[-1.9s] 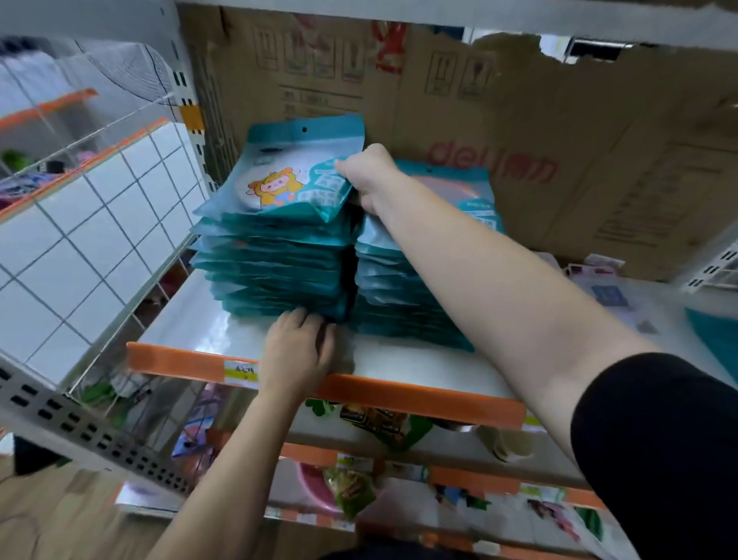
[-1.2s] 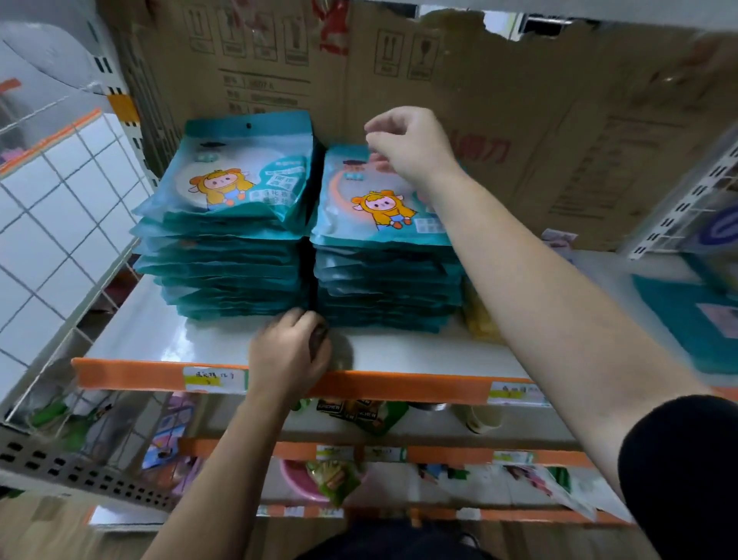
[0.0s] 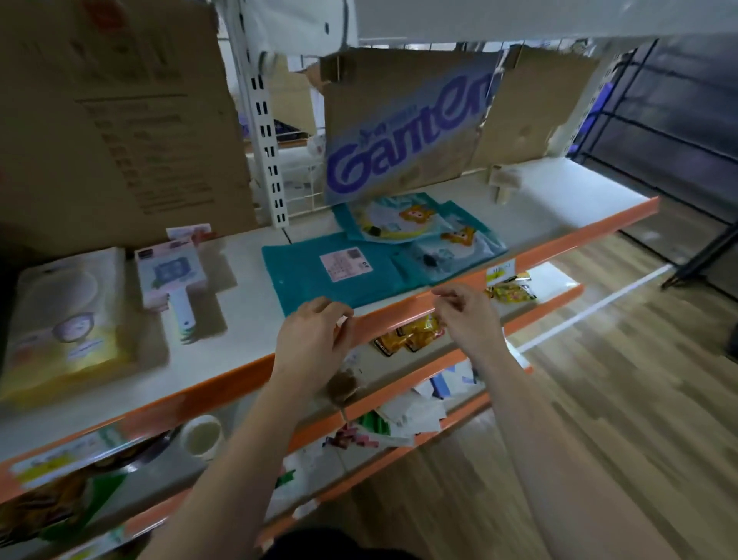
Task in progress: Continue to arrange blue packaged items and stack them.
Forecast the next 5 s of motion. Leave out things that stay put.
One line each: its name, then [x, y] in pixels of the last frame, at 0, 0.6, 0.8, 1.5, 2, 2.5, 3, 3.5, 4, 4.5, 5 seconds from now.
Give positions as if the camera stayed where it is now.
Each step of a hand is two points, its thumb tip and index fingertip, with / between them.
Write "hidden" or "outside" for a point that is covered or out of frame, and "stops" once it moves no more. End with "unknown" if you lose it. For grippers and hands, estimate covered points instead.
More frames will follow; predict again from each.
teal packet with yellow round mirror: [394, 218] [394, 218] [394, 218] [393, 232] [428, 221] [453, 218] [454, 220] [448, 224] [443, 216] [365, 231] [237, 286]
teal packet with pale round mirror: [452, 247] [452, 247] [452, 247] [452, 247] [469, 251] [430, 234] [442, 228] [428, 210] [425, 221] [299, 283] [27, 425]
left hand: [349, 319]/[347, 314] [380, 251]/[377, 252] [378, 245]/[372, 252] [409, 252]/[398, 260] [431, 266]/[411, 253] [404, 236]/[371, 229] [422, 242]/[404, 239] [433, 226]/[396, 227] [395, 233]/[389, 235] [223, 326]/[199, 308] outside
right hand: [438, 298]/[430, 290] [447, 224]/[441, 218] [421, 209]/[421, 209] [397, 214]/[393, 202] [440, 185]/[440, 190] [473, 186]/[471, 195] [477, 186]/[472, 194] [473, 191]/[466, 200] [474, 186]/[462, 195] [404, 219]/[396, 224] [291, 267]/[279, 278]

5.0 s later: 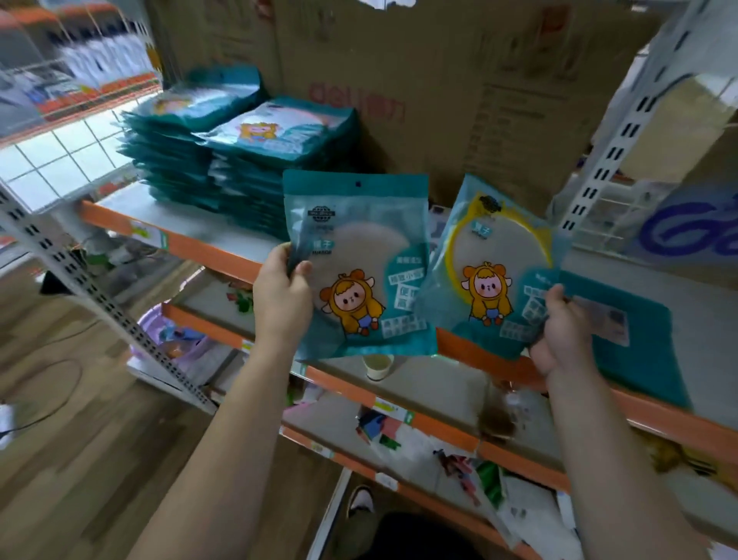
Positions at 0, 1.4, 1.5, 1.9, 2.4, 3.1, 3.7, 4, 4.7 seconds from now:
teal packet with yellow round mirror: [494, 270] [337, 204] [336, 205] [333, 175] [216, 55] [164, 90] [155, 97] [156, 98] hidden
teal packet with pale round mirror: [360, 266] [247, 103] [236, 97] [233, 98] [149, 78] [149, 78] [149, 78] [149, 78] hidden
left hand: [302, 260]/[309, 247] [270, 116]/[262, 101] [269, 112]/[256, 109] [272, 117]/[248, 123] [187, 142]/[189, 147] [192, 205]/[197, 218] [194, 209]/[199, 215] [232, 227]/[233, 227] [496, 340]/[511, 331]
right hand: [553, 283]/[534, 285] [388, 220]/[393, 222] [383, 219]/[394, 225] [385, 196]/[386, 194] [283, 53]/[271, 63] [210, 90]/[210, 83] [207, 99]/[213, 94] [270, 74]/[267, 75] [569, 375]/[578, 365]

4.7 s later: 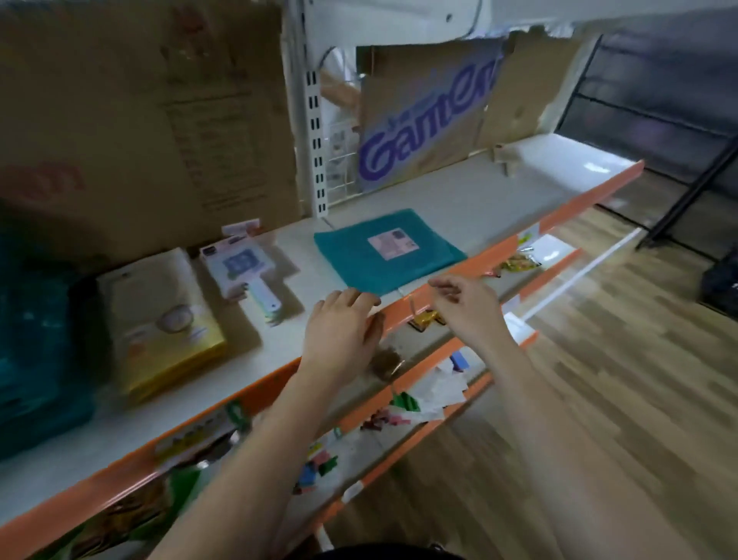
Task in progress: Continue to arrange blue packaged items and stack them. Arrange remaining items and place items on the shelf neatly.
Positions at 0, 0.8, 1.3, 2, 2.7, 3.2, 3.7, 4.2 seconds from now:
teal packet with orange round mirror: [387, 248] [387, 248] [387, 248] [387, 248] [387, 248] [388, 231] [382, 240] [379, 244]
cream square hand mirror: [505, 157] [505, 157] [513, 156] [502, 172] [476, 183] [452, 199] [448, 208] [452, 206]
left hand: [378, 312]/[378, 297] [489, 204]/[483, 199] [493, 191]/[475, 200] [485, 196]/[475, 204] [457, 206]/[443, 207] [437, 235]/[403, 215] [385, 240]/[348, 254] [364, 244]/[358, 260]
right hand: [432, 293]/[427, 281] [529, 197]/[527, 194] [530, 160]/[532, 160] [515, 158]/[521, 162] [496, 169]/[489, 168] [469, 183]/[462, 184] [462, 195]/[456, 195] [466, 192]/[461, 191]

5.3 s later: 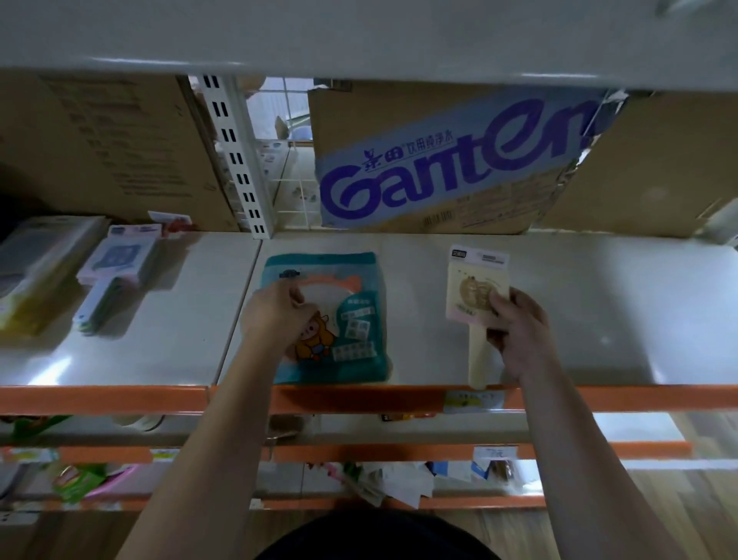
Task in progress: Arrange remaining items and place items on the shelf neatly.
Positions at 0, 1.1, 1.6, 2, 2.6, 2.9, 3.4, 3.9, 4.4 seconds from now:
teal packet with orange round mirror: [325, 318] [214, 310] outside outside outside outside outside outside outside
cream square hand mirror: [477, 298] [349, 313] [153, 319] [90, 257] [98, 254] [91, 255] [84, 258] [78, 260] [78, 260]
left hand: [312, 301]/[300, 299] [144, 307]/[133, 307] outside outside outside outside outside outside outside
right hand: [489, 293]/[484, 288] [363, 302]/[357, 296] [181, 306]/[183, 304] [117, 251]/[113, 251] [114, 256]/[129, 248] [118, 251]/[127, 242] [74, 271]/[68, 266] outside outside

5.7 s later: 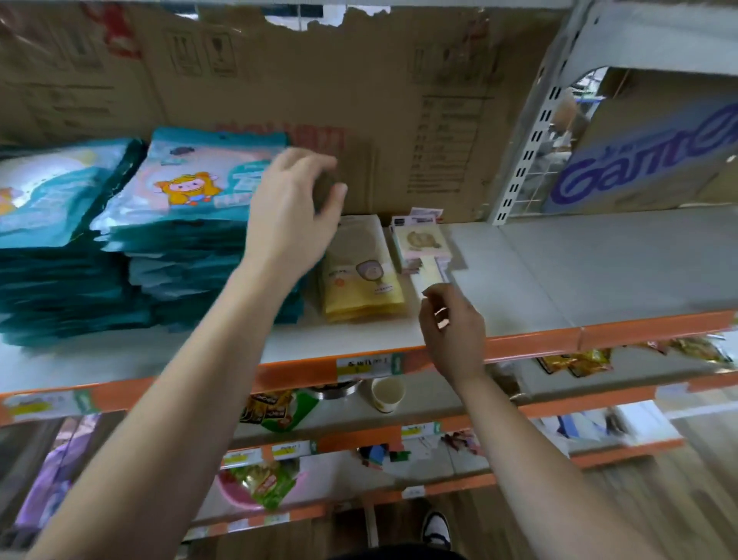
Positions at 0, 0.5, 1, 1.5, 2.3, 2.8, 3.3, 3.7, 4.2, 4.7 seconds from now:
cream square hand mirror: [422, 244] [430, 243] [426, 243] [455, 250] [459, 250] stops
stack of pastel square hand mirrors: [424, 266] [424, 266] [431, 259] [459, 266] [462, 269] stops
stack of yellow and white mirror packets: [360, 268] [360, 268] [360, 268] [360, 268] [360, 268] [360, 268] [360, 263] [381, 264] [387, 265] [392, 261]
left hand: [340, 184]/[331, 166] [425, 230]/[409, 221] [440, 215]/[432, 239] [461, 224]/[450, 240] [463, 229]/[458, 239] [443, 220]/[415, 205] [345, 253]/[319, 242] [369, 259]/[349, 239] [364, 253]/[361, 248] [377, 247]/[360, 237]
right hand: [428, 300]/[424, 293] [468, 265]/[465, 247] [455, 260]/[441, 238] [484, 264]/[472, 246] [493, 261]/[480, 247] [495, 244]/[490, 228] [391, 263]/[391, 250] [411, 265]/[412, 250] [405, 318]/[419, 263] [412, 309]/[421, 259]

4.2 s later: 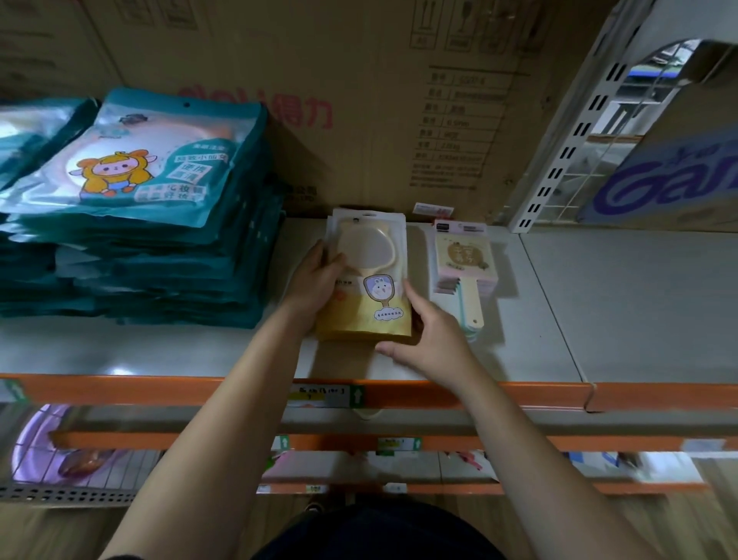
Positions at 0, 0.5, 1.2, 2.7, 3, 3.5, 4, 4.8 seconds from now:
teal packet with orange round mirror: [144, 159] [144, 159] [144, 159] [191, 156] [201, 157] [198, 164] [188, 160] [172, 164]
stack of teal mirror packets: [159, 266] [159, 266] [159, 266] [205, 261] [214, 261] [208, 269] [197, 270] [207, 269]
left hand: [343, 256]/[343, 248] [358, 251]/[344, 235] [310, 185]/[297, 145] [127, 304]/[118, 282] [151, 300]/[144, 287] [103, 282]/[92, 227] [95, 187]/[75, 151] [107, 206]/[67, 165]
right hand: [373, 345]/[404, 277] [386, 332]/[409, 272] [364, 272]/[365, 245] [218, 318]/[254, 265] [219, 320]/[253, 268] [234, 292]/[294, 249] [249, 209]/[280, 182] [242, 300]/[304, 262]

